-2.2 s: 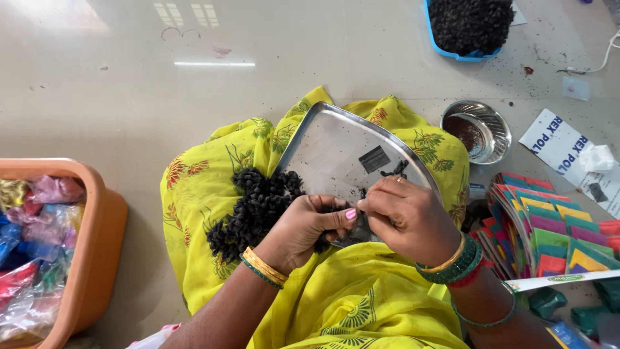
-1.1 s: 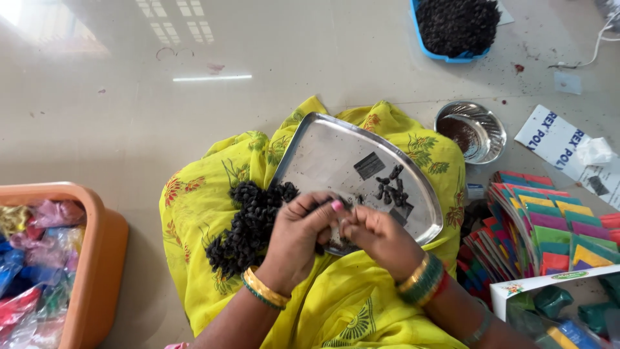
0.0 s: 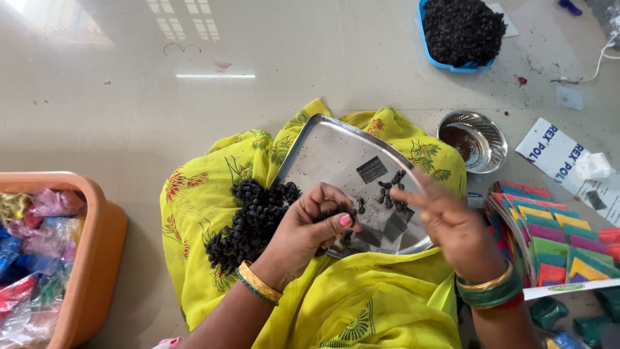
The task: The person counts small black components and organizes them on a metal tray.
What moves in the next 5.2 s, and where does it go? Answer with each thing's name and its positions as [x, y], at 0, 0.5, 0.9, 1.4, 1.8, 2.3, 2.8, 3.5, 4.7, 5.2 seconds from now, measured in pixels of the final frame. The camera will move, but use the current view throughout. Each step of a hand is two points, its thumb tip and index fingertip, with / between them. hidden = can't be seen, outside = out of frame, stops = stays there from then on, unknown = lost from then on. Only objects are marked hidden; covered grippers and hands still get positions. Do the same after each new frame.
left hand: [349, 216]/[346, 208] [347, 213]/[341, 206] [334, 206]/[331, 203] [330, 204]/[331, 198] [332, 204]/[327, 196] [331, 205]/[327, 195] [327, 200]/[333, 195] [357, 237]/[352, 236] [343, 214]/[343, 210] [346, 211]/[345, 209]
right hand: [432, 213]/[432, 170] [361, 245]/[367, 185] [367, 246]/[347, 232] [452, 210]/[471, 162] [401, 272]/[399, 240] [359, 244]/[343, 214] [501, 220]/[509, 197] [391, 205]/[398, 203] [367, 227]/[370, 199] [363, 245]/[358, 248]

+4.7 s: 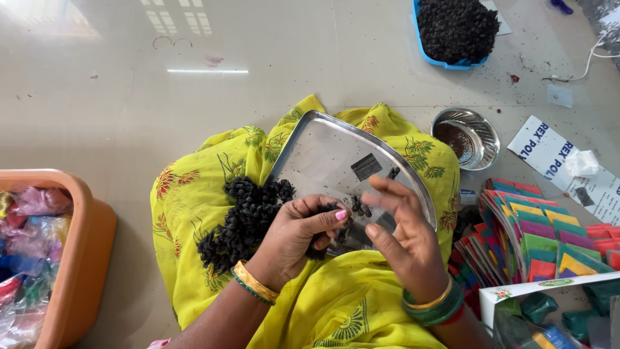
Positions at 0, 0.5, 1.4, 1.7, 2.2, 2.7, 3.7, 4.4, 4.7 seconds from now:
left hand: [340, 213]/[339, 209] [342, 209]/[341, 207] [360, 238]/[359, 235] [357, 239]/[357, 236] [356, 234]/[351, 224] [339, 217]/[341, 208] [345, 221]/[344, 216] [323, 203]/[328, 197] [346, 227]/[346, 226]
right hand: [364, 226]/[367, 198] [359, 244]/[354, 246] [365, 214]/[363, 215] [426, 213]/[420, 191] [364, 251]/[366, 187] [372, 255]/[348, 227] [351, 245]/[359, 184] [474, 226]/[476, 207] [481, 244]/[466, 225]

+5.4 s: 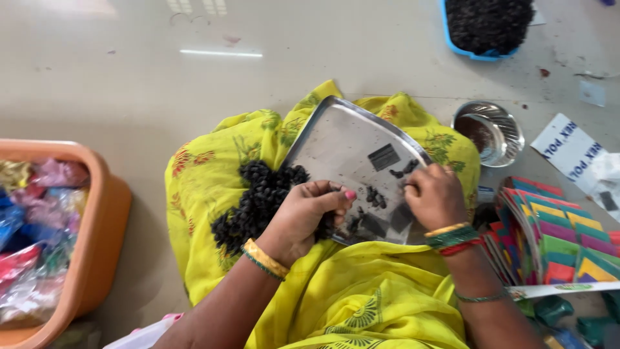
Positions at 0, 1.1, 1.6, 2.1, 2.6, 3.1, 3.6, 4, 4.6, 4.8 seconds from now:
left hand: [349, 197]/[348, 197] [359, 206]/[357, 203] [370, 215]/[366, 209] [357, 198]/[355, 195] [370, 217]/[369, 204] [372, 222]/[365, 214] [351, 198]/[354, 193] [354, 200]/[348, 188] [347, 197]/[340, 190] [354, 204]/[349, 200]
right hand: [410, 187]/[411, 183] [397, 211]/[393, 210] [392, 185]/[389, 185] [364, 222]/[364, 223] [436, 212]/[433, 194] [381, 238]/[391, 174] [394, 239]/[390, 199] [428, 274]/[400, 265] [374, 238]/[361, 208] [382, 242]/[374, 206]

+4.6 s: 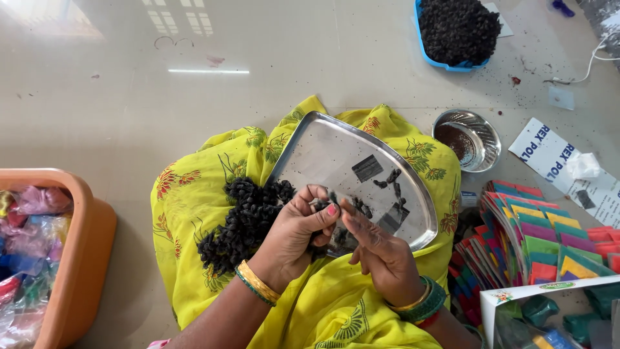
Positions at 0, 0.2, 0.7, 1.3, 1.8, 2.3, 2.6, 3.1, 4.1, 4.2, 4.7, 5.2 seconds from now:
left hand: [332, 206]/[325, 199] [339, 212]/[335, 209] [347, 245]/[342, 240] [338, 212]/[333, 216] [338, 207]/[338, 206] [339, 212]/[340, 211] [345, 216]/[340, 214] [351, 221]/[347, 219] [335, 208]/[328, 202] [336, 211]/[328, 203] [331, 204]/[336, 199] [324, 197]/[325, 198]
right hand: [361, 244]/[346, 216] [370, 248]/[359, 213] [502, 239]/[489, 220] [365, 213]/[371, 208] [378, 208]/[378, 198] [368, 221]/[363, 193] [385, 219]/[379, 220] [387, 191]/[382, 195] [395, 267]/[365, 242] [390, 272]/[381, 224] [363, 247]/[343, 213] [426, 218]/[417, 175]

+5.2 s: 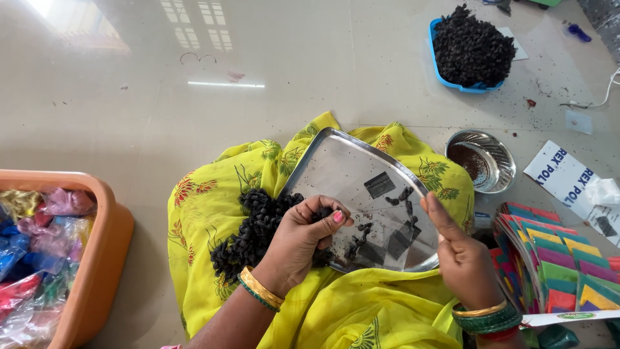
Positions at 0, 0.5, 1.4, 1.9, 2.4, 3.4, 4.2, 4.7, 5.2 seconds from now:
left hand: [340, 212]/[340, 213] [345, 224]/[342, 223] [348, 226]/[338, 219] [322, 204]/[326, 204] [349, 235]/[349, 232] [360, 250]/[353, 244] [363, 255]/[358, 253] [358, 238]/[354, 237] [365, 247]/[364, 244]
right hand: [440, 238]/[432, 195] [473, 240]/[449, 194] [356, 260]/[368, 193] [506, 214]/[515, 223] outside [425, 291]/[411, 291] [435, 235]/[418, 231] [420, 231]/[417, 223] [378, 248]/[378, 243]

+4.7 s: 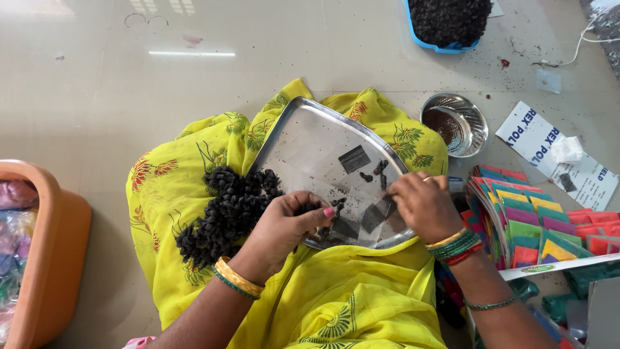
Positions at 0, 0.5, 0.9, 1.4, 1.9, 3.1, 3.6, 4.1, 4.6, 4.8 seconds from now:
left hand: [331, 213]/[327, 212] [337, 222]/[337, 218] [334, 216]/[330, 211] [328, 203]/[328, 203] [336, 215]/[335, 210] [321, 202]/[314, 194] [317, 199]/[310, 194] [307, 190]/[311, 182] [313, 202]/[307, 193] [330, 213]/[321, 205]
right hand: [395, 200]/[392, 192] [351, 222]/[351, 217] [359, 221]/[349, 214] [336, 219]/[329, 219] [384, 187]/[380, 189] [389, 256]/[370, 254] [340, 238]/[336, 194] [493, 195]/[506, 159] [396, 229]/[413, 156] [333, 233]/[367, 157]

